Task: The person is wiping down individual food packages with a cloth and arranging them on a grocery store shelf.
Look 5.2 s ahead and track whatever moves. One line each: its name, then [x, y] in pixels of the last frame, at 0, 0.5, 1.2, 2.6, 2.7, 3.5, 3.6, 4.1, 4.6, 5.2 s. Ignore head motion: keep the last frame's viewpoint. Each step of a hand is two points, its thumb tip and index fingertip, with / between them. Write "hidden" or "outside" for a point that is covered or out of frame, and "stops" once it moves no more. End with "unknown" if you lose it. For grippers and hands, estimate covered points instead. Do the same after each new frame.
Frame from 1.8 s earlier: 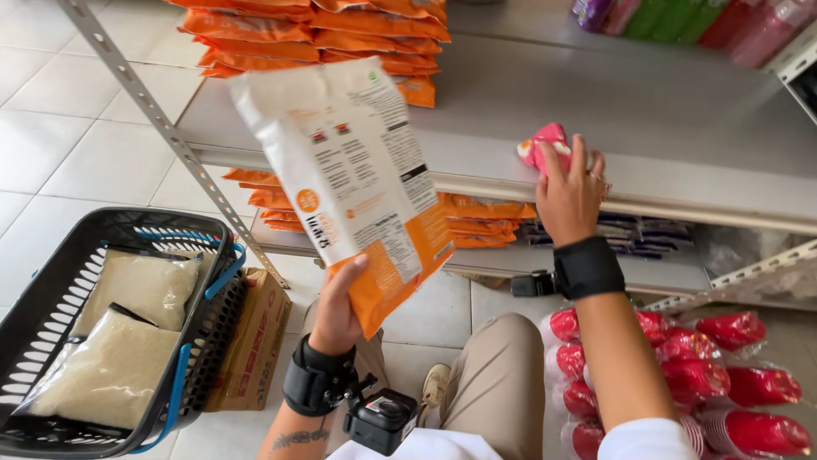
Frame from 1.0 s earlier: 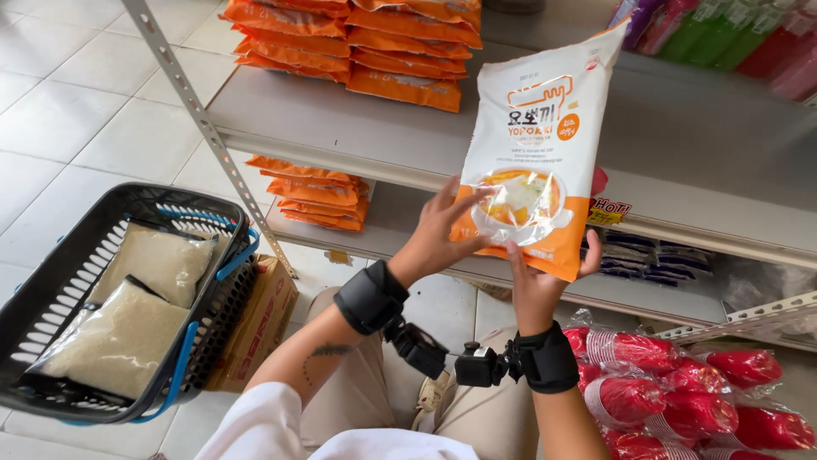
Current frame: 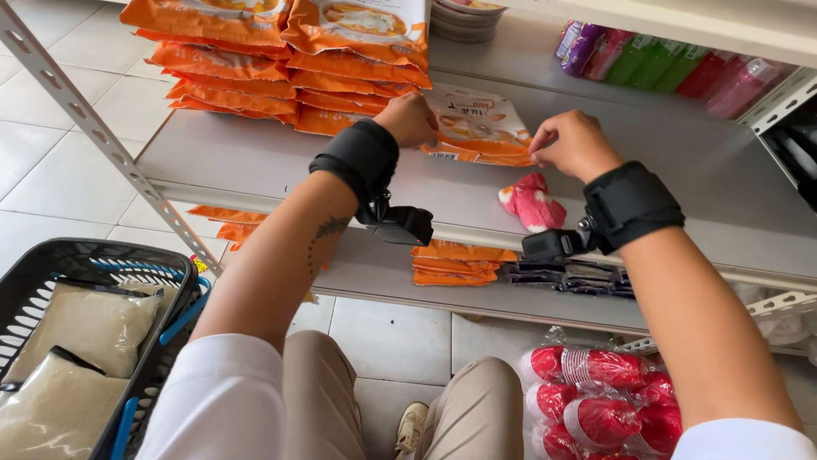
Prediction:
white and orange Yopokki packet: [472, 125] [468, 119] [470, 101] [470, 103] [470, 102] [484, 102] stops
pink cloth: [532, 202] [532, 202] [532, 202] [532, 202] [532, 202] [532, 202] [532, 202] [532, 202] [532, 202] [397, 369]
white and orange Yopokki packet: [462, 252] [462, 252] [462, 252] [462, 252] [462, 252] [462, 252] [466, 250] [476, 274] [445, 311] [375, 333]
left hand: [435, 145]/[434, 130] [430, 158]/[431, 146] [432, 169]/[431, 164] [429, 155]/[434, 157] [429, 155]/[433, 159] [436, 284]/[431, 293] [435, 281]/[436, 292] [417, 267]/[422, 265] [415, 305]/[414, 283] [344, 353]/[348, 312]
right hand: [535, 155]/[534, 150] [497, 159]/[489, 152] [477, 168]/[478, 154] [476, 166]/[481, 155] [476, 167]/[482, 155] [463, 292]/[459, 275] [475, 266]/[461, 243] [473, 288]/[466, 278] [513, 256]/[513, 229] [419, 384]/[389, 388]

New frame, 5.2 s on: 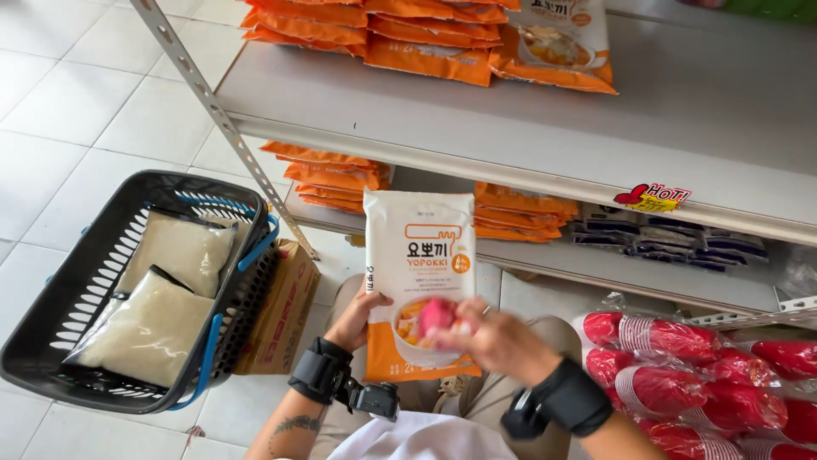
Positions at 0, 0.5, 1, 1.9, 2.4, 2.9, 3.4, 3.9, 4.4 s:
pink cloth: [440, 319] [483, 223] [469, 217] [516, 207] [486, 240] [403, 334] [395, 255] [407, 235] [450, 273]
white and orange Yopokki packet: [420, 284] [455, 298] [439, 292] [433, 276] [359, 186] [378, 192] [419, 247] [427, 243] [376, 220]
left hand: [387, 302]/[393, 264] [429, 327]/[436, 266] [410, 323]/[412, 263] [402, 317]/[396, 262] [351, 248]/[351, 211] [364, 247]/[379, 219] [410, 282]/[405, 241] [418, 286]/[400, 238] [374, 279]/[371, 245]
right hand: [461, 337]/[431, 337] [483, 243]/[488, 194] [476, 242]/[454, 206] [516, 227]/[522, 188] [497, 256]/[494, 234] [427, 342]/[408, 341] [430, 267]/[401, 222] [459, 246]/[411, 233] [479, 293]/[450, 271]

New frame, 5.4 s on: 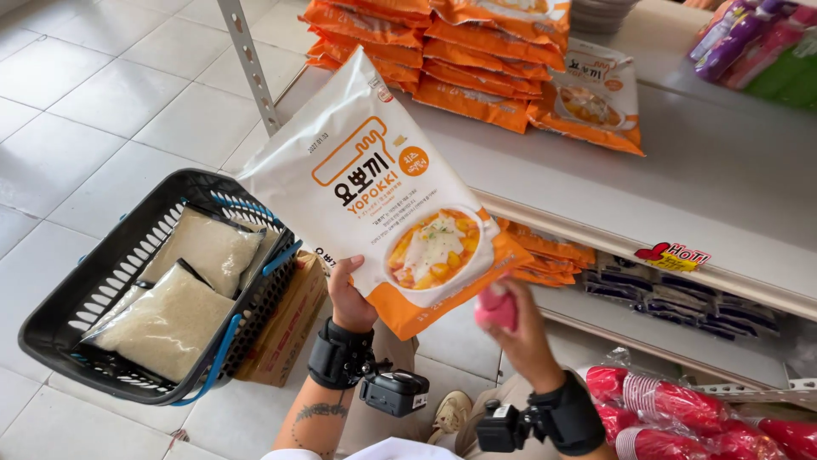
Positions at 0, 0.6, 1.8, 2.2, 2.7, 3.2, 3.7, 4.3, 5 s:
pink cloth: [498, 309] [530, 300] [392, 211] [377, 276] [376, 120] [459, 127] [459, 118] [478, 204] [463, 316]
white and orange Yopokki packet: [383, 202] [422, 226] [447, 199] [434, 196] [424, 236] [418, 221] [417, 224] [370, 216] [406, 193]
left hand: [358, 261]/[374, 229] [435, 237]/[433, 213] [370, 265]/[430, 242] [344, 255]/[430, 244] [412, 300]/[410, 251] [397, 295]/[397, 250] [386, 299]/[389, 258] [328, 272]/[350, 246] [377, 268]/[411, 253]
right hand: [480, 318]/[497, 277] [486, 325]/[517, 291] [409, 245]/[392, 226] [416, 304]/[378, 290] [406, 153]/[375, 109] [481, 152]/[466, 116] [478, 144]/[457, 106] [466, 239]/[460, 185] [437, 356]/[421, 349]

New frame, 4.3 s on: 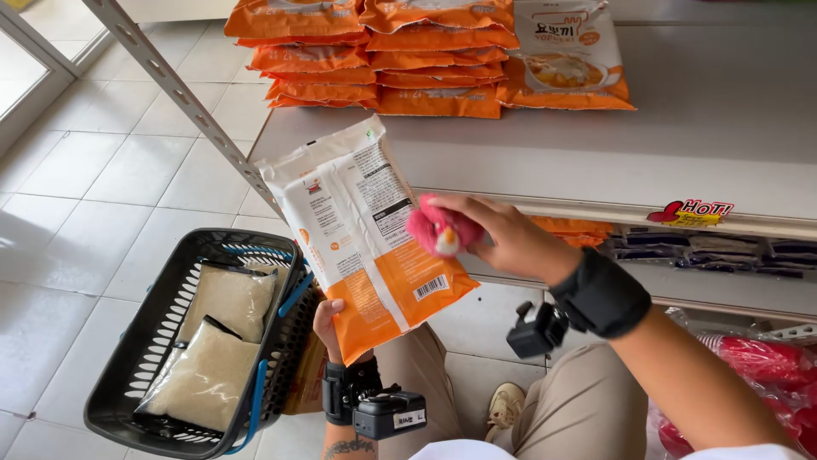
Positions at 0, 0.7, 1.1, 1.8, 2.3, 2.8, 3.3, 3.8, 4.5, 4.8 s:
pink cloth: [440, 226] [440, 349] [506, 229] [524, 237] [537, 246] [788, 175] [772, 165] stops
white and orange Yopokki packet: [366, 236] [391, 211] [469, 263] [423, 251] [403, 236] [440, 236] [636, 163] [633, 183] [636, 179] [645, 184]
left hand: [337, 301]/[355, 270] [376, 293]/[411, 267] [426, 305]/[452, 297] [379, 300]/[411, 287] [362, 283]/[393, 270] [403, 284]/[424, 268] [631, 268]/[635, 190] [566, 281]/[562, 207] [557, 273]/[580, 203] [567, 260]/[587, 197]
right hand: [455, 248]/[431, 200] [445, 376]/[422, 376] [496, 250]/[486, 231] [516, 262]/[505, 246] [541, 272]/[536, 263] [710, 218]/[726, 180] [559, 272]/[610, 208] [625, 261]/[635, 239] [662, 284]/[701, 228] [655, 280]/[671, 239]

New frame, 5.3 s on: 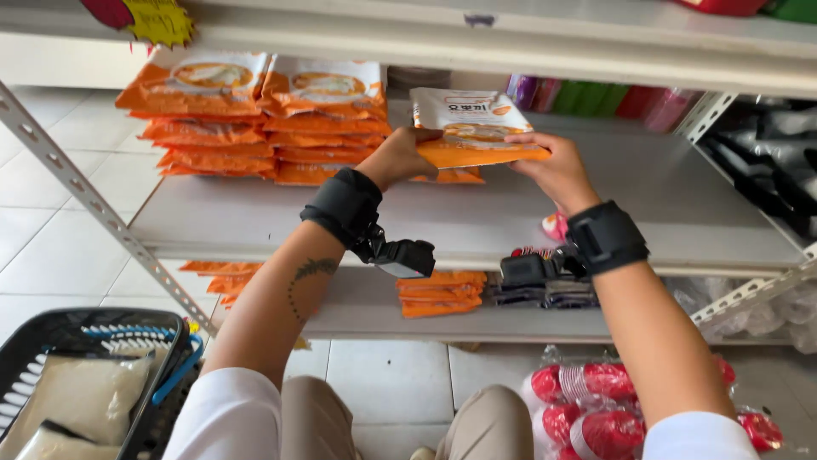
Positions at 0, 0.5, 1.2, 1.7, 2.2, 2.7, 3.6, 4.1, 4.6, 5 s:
white and orange Yopokki packet: [475, 129] [446, 123] [443, 143] [441, 140] [441, 143] [428, 152] stops
white and orange Yopokki packet: [442, 281] [442, 281] [442, 281] [442, 281] [442, 281] [442, 281] [443, 282] [437, 299] [423, 315] [387, 326]
left hand: [436, 176]/[442, 139] [423, 155]/[422, 129] [422, 177]/[423, 175] [419, 184]/[420, 180] [420, 182]/[428, 172] [433, 277]/[428, 282] [402, 291]/[398, 295] [400, 298]/[394, 294] [404, 318]/[401, 305] [363, 346]/[361, 326]
right hand: [513, 164]/[506, 142] [478, 150]/[469, 125] [462, 171]/[456, 164] [419, 156]/[413, 145] [430, 158]/[413, 146] [450, 280]/[436, 260] [486, 287]/[490, 291] [471, 289]/[477, 280] [460, 313]/[462, 286] [520, 262]/[520, 243]

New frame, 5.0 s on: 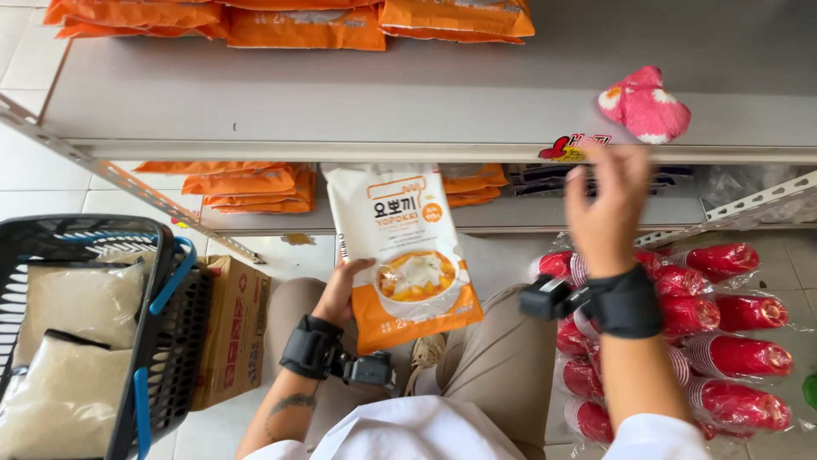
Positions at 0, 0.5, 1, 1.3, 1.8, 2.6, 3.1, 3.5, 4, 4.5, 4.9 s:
pink cloth: [643, 106] [609, 119] [428, 244] [379, 242] [430, 168] [427, 227] [393, 300] [434, 261] [350, 342] [337, 244] [387, 283]
white and orange Yopokki packet: [402, 253] [371, 273] [395, 270] [412, 285] [402, 274] [337, 223] [299, 194] [305, 202] [365, 217] [398, 245] [371, 240]
left hand: [372, 264]/[368, 238] [336, 297]/[339, 260] [361, 303]/[360, 249] [377, 321]/[373, 248] [366, 317]/[351, 245] [318, 289]/[317, 247] [308, 281]/[313, 240] [310, 281]/[315, 242] [307, 272]/[351, 239] [385, 306]/[356, 240] [356, 301]/[334, 243]
right hand: [578, 173]/[584, 148] [608, 140]/[636, 96] [425, 273]/[427, 219] [387, 270]/[373, 226] [437, 193]/[421, 153] [443, 247]/[428, 223] [401, 319]/[382, 332] [451, 275]/[440, 280] [388, 347]/[348, 353] [381, 254]/[339, 247] [431, 275]/[389, 285]

